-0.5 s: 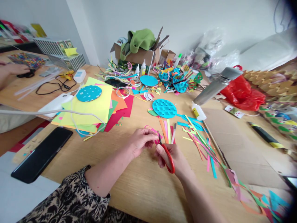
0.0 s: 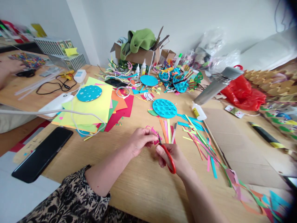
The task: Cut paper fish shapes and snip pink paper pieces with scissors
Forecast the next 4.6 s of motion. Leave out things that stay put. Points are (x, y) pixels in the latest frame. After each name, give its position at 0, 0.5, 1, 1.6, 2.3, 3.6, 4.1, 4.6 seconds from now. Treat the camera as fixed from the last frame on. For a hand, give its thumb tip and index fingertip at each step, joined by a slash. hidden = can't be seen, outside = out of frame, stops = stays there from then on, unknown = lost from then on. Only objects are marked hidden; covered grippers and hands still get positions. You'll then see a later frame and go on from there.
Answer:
pink paper piece: (154, 135) (154, 135) (154, 136) (154, 136) (154, 136) (156, 131) (158, 131) (159, 132)

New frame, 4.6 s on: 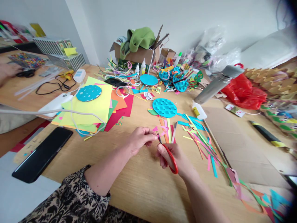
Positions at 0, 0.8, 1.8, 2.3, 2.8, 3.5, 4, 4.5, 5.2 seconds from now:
red-handled scissors: (167, 153) (167, 152) (166, 152) (169, 150) (177, 145) (178, 144) (178, 145) (174, 147) (180, 146)
pink paper piece: (159, 131) (159, 131) (155, 138) (154, 137) (154, 137) (160, 137) (157, 128) (165, 139) (163, 145)
left hand: (159, 138)/(156, 138) (160, 139)/(156, 139) (155, 135)/(153, 136) (137, 133)/(134, 136) (136, 127)/(137, 129) (155, 143)/(154, 145) (158, 130)/(155, 130) (166, 136)/(162, 137) (166, 140)/(162, 138)
right hand: (155, 145)/(159, 159) (155, 145)/(158, 158) (155, 144)/(160, 159) (155, 143)/(162, 157) (166, 134)/(165, 148) (169, 133)/(169, 146) (163, 138)/(166, 138) (158, 141)/(161, 138) (166, 142)/(168, 138)

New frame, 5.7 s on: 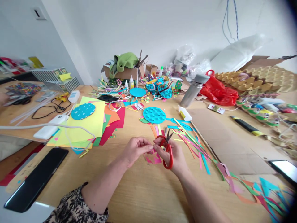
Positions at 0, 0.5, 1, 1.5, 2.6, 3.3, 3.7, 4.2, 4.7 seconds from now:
red-handled scissors: (167, 147) (172, 150) (160, 157) stops
pink paper piece: (153, 155) (147, 143) (146, 142) (148, 144) stops
left hand: (155, 146)/(152, 148) (147, 138)/(146, 139) (146, 136)/(145, 139) (151, 140)/(148, 142) (151, 143)/(150, 144) stops
right hand: (151, 147)/(155, 144) (160, 142)/(159, 148) (147, 150)/(155, 165) (148, 149)/(156, 165) (147, 151)/(154, 165) stops

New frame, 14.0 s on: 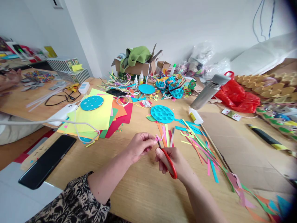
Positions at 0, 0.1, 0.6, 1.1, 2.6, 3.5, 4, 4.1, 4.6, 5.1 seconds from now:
red-handled scissors: (167, 158) (166, 158) (167, 158) (167, 158) (166, 158) (166, 157) (167, 156) (168, 155) (170, 153) (194, 147)
pink paper piece: (158, 138) (158, 138) (159, 139) (159, 139) (158, 141) (156, 145) stops
tiny pink paper cutout: hidden hidden hidden hidden hidden hidden (148, 138) (140, 134) (137, 136) hidden
left hand: (158, 141)/(154, 142) (158, 141)/(154, 142) (158, 140)/(153, 142) (159, 141)/(153, 143) (158, 141)/(154, 141) (156, 140)/(153, 141) (149, 139)/(146, 140) (143, 137)/(140, 138) (137, 137)/(131, 141) (149, 160)/(154, 154)
right hand: (153, 149)/(157, 163) (153, 148)/(157, 163) (153, 149)/(159, 164) (153, 149)/(158, 164) (152, 149)/(159, 164) (152, 150)/(159, 164) (153, 149)/(159, 163) (153, 148)/(160, 162) (157, 144)/(161, 157) (185, 134)/(177, 146)

